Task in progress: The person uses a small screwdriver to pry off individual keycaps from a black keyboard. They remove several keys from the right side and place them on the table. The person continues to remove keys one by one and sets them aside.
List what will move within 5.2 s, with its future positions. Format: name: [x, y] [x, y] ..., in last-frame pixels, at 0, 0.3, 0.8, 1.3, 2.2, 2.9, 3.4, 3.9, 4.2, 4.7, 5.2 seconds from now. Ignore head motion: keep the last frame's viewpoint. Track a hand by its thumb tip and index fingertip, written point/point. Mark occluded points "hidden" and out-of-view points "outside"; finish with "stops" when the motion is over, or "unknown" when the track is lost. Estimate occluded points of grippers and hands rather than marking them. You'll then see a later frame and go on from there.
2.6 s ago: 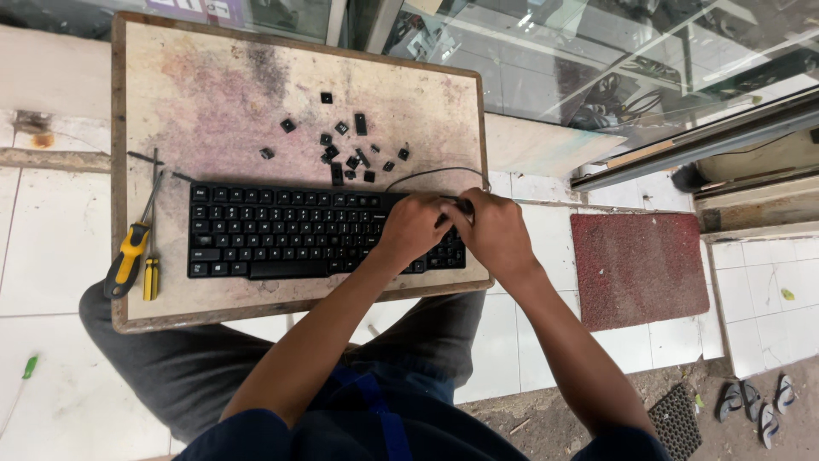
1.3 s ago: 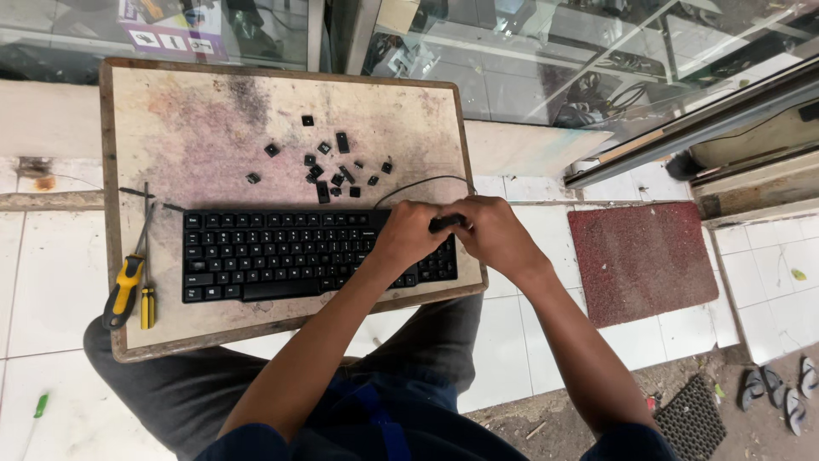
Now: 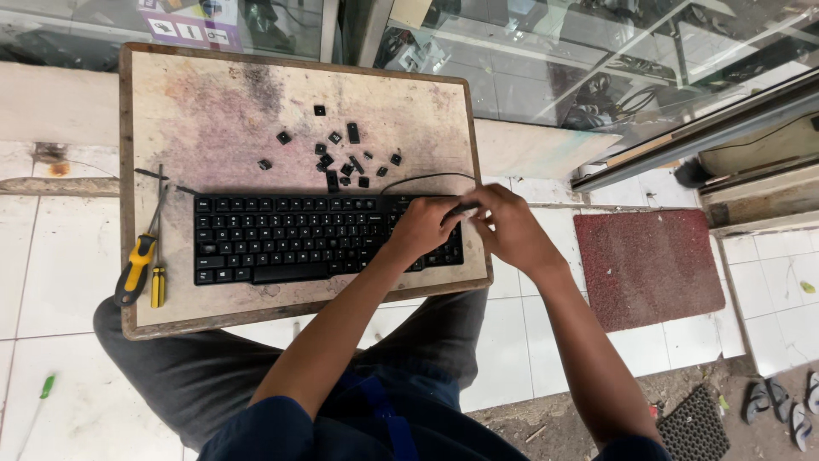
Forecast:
small black-handled screwdriver: [458, 211] [457, 216] [480, 208] [466, 211] [469, 203] [491, 212] [469, 210] [481, 210] [467, 225] [461, 218] [453, 222]
left hand: [463, 215]/[467, 196] [462, 222]/[463, 181] [445, 253]/[446, 199] [468, 222]/[471, 198] [469, 202]/[475, 189] [456, 244]/[455, 199] [472, 219]/[478, 200] [436, 252]/[437, 205] [434, 244]/[438, 209] [455, 219]/[453, 215] [453, 225]/[459, 212]
right hand: [474, 216]/[465, 200] [477, 210]/[470, 205] [490, 210]/[492, 196] [479, 206]/[485, 197] [471, 204]/[472, 182] [499, 215]/[499, 204] [478, 211]/[477, 196] [489, 215]/[493, 205] [470, 228]/[476, 218] [452, 214]/[467, 215] [457, 219]/[460, 204]

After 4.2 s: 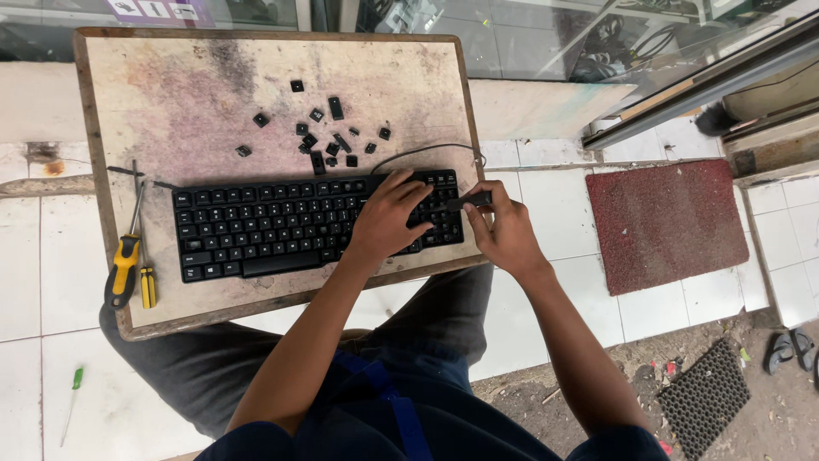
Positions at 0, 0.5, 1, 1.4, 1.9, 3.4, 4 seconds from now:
small black-handled screwdriver: [462, 202] [455, 195] [448, 200] [474, 190] [466, 200] [474, 197] [477, 200]
left hand: [432, 223]/[433, 186] [451, 195]/[449, 191] [449, 202]/[455, 187] [443, 236]/[442, 185] [464, 209]/[455, 201] [449, 217]/[457, 198] [440, 201]/[455, 194]
right hand: [465, 205]/[471, 194] [445, 192]/[461, 192] [451, 197]/[453, 181] [476, 192]/[484, 178] [458, 195]/[473, 178] [476, 190]/[484, 187] [476, 195]/[485, 192]

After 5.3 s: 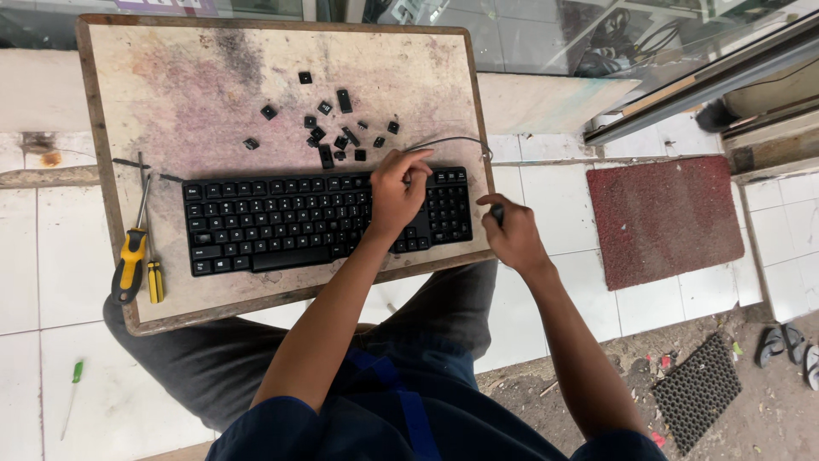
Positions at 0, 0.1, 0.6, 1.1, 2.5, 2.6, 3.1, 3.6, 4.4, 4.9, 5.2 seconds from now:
small black-handled screwdriver: [495, 213] [511, 209] [478, 212] [466, 211] [463, 207] [464, 206] [464, 205] [464, 202] [473, 201] stops
left hand: [417, 160]/[435, 149] [417, 160]/[434, 154] [437, 245]/[436, 193] [445, 238]/[433, 185] stops
right hand: [490, 215]/[479, 206] [501, 202]/[499, 198] [484, 207]/[485, 210] [472, 206]/[472, 205] [464, 204]/[462, 204] [463, 202]/[462, 203] [463, 201]/[461, 202] [464, 200]/[461, 201] [480, 195]/[479, 196] stops

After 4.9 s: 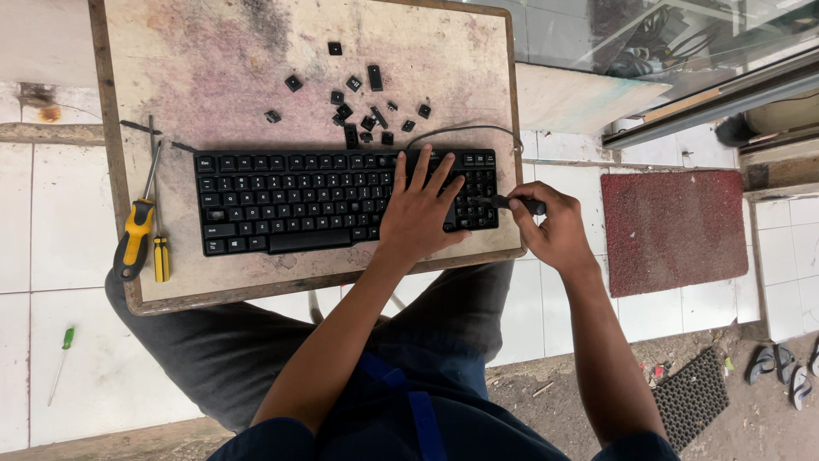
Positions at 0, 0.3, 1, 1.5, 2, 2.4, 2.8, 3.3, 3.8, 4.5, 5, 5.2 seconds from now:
small black-handled screwdriver: [507, 202] [508, 200] [507, 202] [503, 198] [506, 216] [504, 213] [508, 192] [497, 175] [522, 185] [515, 194] stops
right hand: [513, 198]/[513, 198] [515, 196]/[514, 197] [515, 194]/[513, 198] [507, 190]/[505, 194] [501, 215]/[499, 213] [506, 216]/[502, 213] [510, 188]/[506, 188] [500, 161]/[500, 167] [533, 175]/[528, 182] [517, 186]/[514, 188] [518, 199]/[514, 187] [513, 193]/[518, 189]

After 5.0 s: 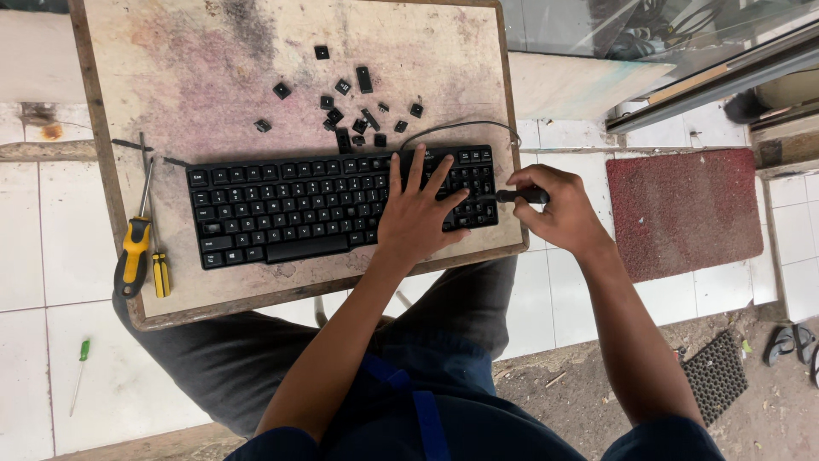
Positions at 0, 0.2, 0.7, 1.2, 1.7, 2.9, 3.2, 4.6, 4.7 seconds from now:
small black-handled screwdriver: [513, 196] [514, 193] [515, 196] [509, 194] [510, 195] [511, 204] [498, 213] stops
left hand: [470, 231]/[465, 192] [471, 230]/[465, 192] [471, 231]/[464, 191] [470, 230]/[464, 188] [469, 229]/[459, 175] stops
right hand: [515, 196]/[511, 184] [510, 190]/[515, 186] [516, 201]/[510, 192] [505, 203]/[497, 195] [507, 202]/[501, 194] [502, 210]/[501, 202] [492, 213]/[487, 209] stops

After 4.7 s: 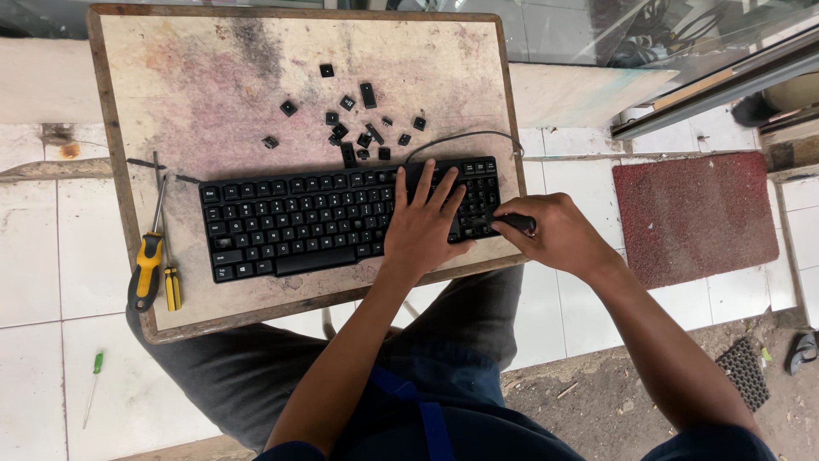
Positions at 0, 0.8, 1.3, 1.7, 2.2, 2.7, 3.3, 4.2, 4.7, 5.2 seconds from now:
small black-handled screwdriver: [504, 220] [482, 235] [511, 222] [523, 225] [510, 229] [535, 218] [523, 225] [522, 217] [538, 226] [533, 223]
right hand: [500, 225]/[492, 218] [477, 232]/[486, 235] [503, 225]/[500, 219] [514, 228]/[515, 219] [502, 232]/[496, 224] [535, 220]/[534, 216] [517, 227]/[511, 221] [517, 219]/[513, 217] [532, 227]/[530, 224] [529, 223]/[522, 219]

